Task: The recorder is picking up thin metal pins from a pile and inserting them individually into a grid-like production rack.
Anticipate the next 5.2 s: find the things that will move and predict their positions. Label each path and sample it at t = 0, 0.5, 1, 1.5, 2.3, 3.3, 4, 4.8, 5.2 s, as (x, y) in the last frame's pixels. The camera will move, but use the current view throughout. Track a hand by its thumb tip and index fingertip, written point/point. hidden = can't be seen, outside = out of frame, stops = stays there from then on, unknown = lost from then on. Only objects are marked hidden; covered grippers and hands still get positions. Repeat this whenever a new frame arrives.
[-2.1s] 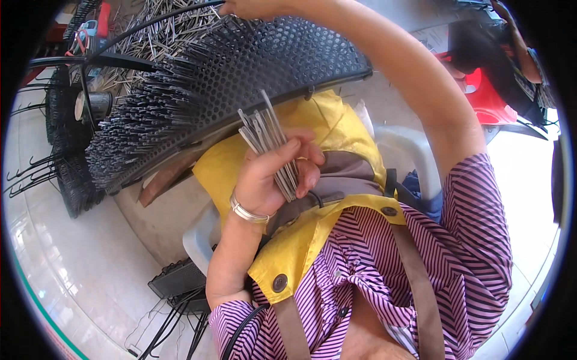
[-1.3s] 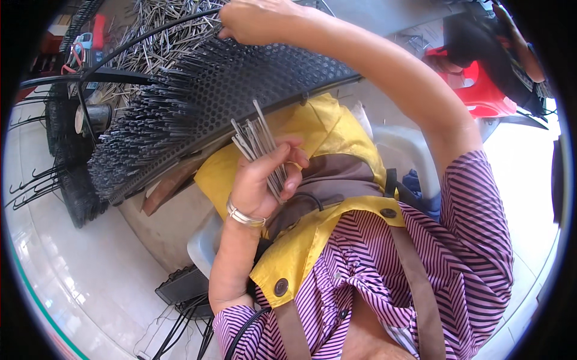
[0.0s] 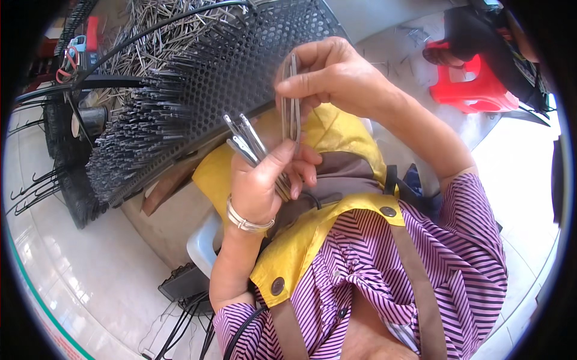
bundle of metal pins: (258, 158) (256, 161) (259, 161) (260, 160) (260, 160) (264, 160) (282, 204) (277, 143) (271, 149)
small bunch of metal pins: (291, 99) outside outside outside outside outside hidden hidden hidden
left hand: (282, 141)/(300, 133) (272, 143)/(288, 133) (274, 144)/(288, 135) (277, 144)/(289, 134) (277, 143)/(290, 135) (281, 148)/(297, 133) (304, 203)/(311, 183) (292, 133)/(318, 131) (298, 132)/(315, 130)
right hand: (283, 82)/(282, 83) outside outside outside outside outside outside (280, 120)/(278, 120) (304, 87)/(303, 85)

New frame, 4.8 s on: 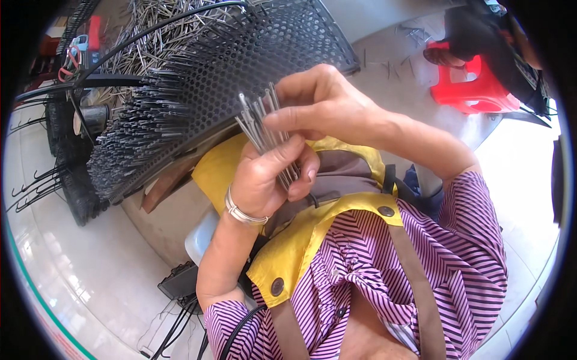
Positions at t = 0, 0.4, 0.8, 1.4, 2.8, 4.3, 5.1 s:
bundle of metal pins: (272, 142) (267, 148) (260, 147) (266, 155) (260, 151) (261, 150) (281, 182)
small bunch of metal pins: hidden (306, 93) (335, 14) outside outside outside hidden
left hand: (286, 133)/(313, 131) (293, 132)/(311, 129) (278, 128)/(301, 124) (283, 140)/(301, 134) (280, 140)/(296, 132) (284, 140)/(297, 132) (305, 180)/(315, 166)
right hand: (275, 120)/(273, 119) (299, 87)/(297, 85) outside outside outside (272, 2)/outside outside

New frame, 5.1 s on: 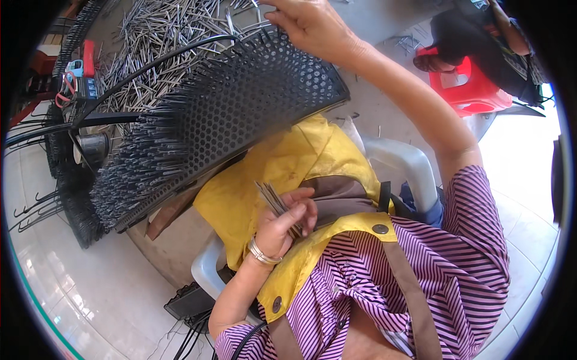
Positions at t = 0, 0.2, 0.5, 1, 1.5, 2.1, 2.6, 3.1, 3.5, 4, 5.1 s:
bundle of metal pins: (279, 209) (279, 223) (276, 210) (268, 172) (258, 180) (267, 182) (269, 182) (267, 183) (267, 183) (268, 182) (263, 194)
small bunch of metal pins: hidden hidden hidden hidden (322, 48) (316, 2) (308, 3) (285, 9) (283, 11) hidden hidden
left hand: (302, 206)/(311, 192) (305, 226)/(313, 206) (292, 207)/(304, 198) (287, 171)/(308, 169) (268, 166)/(290, 158) (280, 172)/(297, 164) (282, 173)/(299, 164) (281, 174)/(297, 165) (281, 175)/(297, 165) (284, 174)/(299, 165) (281, 178)/(306, 170)
right hand: (273, 17)/(266, 0) (275, 15)/(274, 3) (276, 43)/(282, 34) (275, 160)/(271, 157) (337, 21)/(327, 23) outside outside (284, 12)/(288, 8) (284, 13)/(284, 5) (290, 8)/outside (279, 146)/(276, 137)

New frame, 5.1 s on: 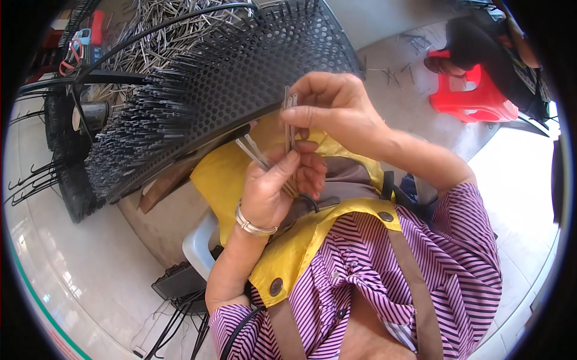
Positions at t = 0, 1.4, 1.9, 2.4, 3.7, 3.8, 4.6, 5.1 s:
small bunch of metal pins: (290, 121) (291, 131) (293, 132) (294, 133) (295, 135) (295, 135) (289, 32) (256, 17)
left hand: (288, 151)/(313, 146) (270, 142)/(295, 148) (274, 144)/(293, 146) (276, 146)/(294, 148) (282, 152)/(294, 151) (282, 152)/(294, 151) (279, 154)/(293, 149) (275, 152)/(292, 149)
right hand: (289, 117)/(287, 107) (287, 114)/(287, 115) (290, 112)/(291, 114) (291, 112)/(291, 113) (290, 117)/(290, 117) (290, 117)/(290, 117) (301, 13)/(302, 3) (260, 12)/(262, 4)

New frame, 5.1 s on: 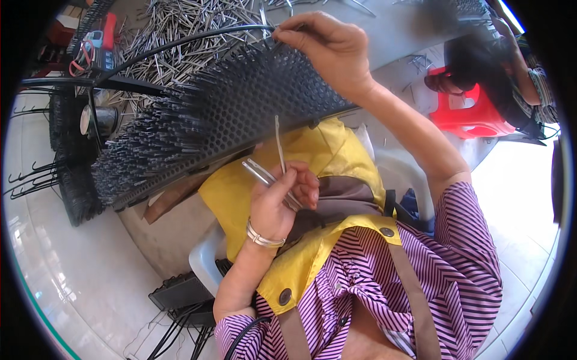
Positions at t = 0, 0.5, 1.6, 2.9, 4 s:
bundle of metal pins: (272, 184) hidden (273, 179) (283, 172) (285, 173)
single metal pin: (279, 145) hidden (283, 139) (288, 24) hidden
right hand: (282, 36)/(284, 27) (286, 36)/(287, 27) (264, 58)/(267, 49) (300, 11)/outside (282, 58)/(284, 48)

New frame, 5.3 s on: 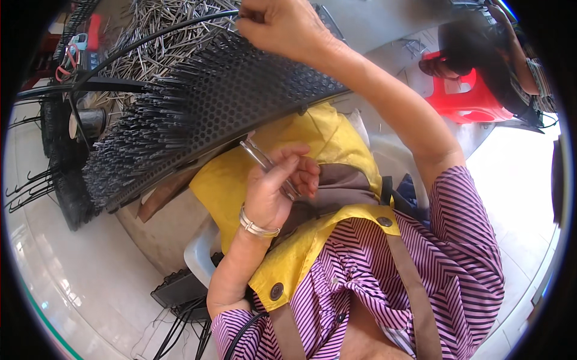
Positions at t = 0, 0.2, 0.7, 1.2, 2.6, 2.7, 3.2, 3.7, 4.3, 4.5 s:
bundle of metal pins: (270, 168) (269, 168) (263, 171) (288, 163) (277, 7) (269, 6) (275, 12) (252, 16) hidden hidden
left hand: (290, 157)/(305, 150) (289, 158)/(304, 150) (284, 160)/(300, 152) (311, 161)/(333, 158) (306, 170)/(308, 160) stops
right hand: (246, 19)/(257, 18) (239, 18)/(251, 17) (312, 7)/(315, 4) (291, 143)/(285, 127) (276, 4)/outside (272, 2)/outside outside (261, 10)/(261, 7) (243, 21)/(256, 13) outside

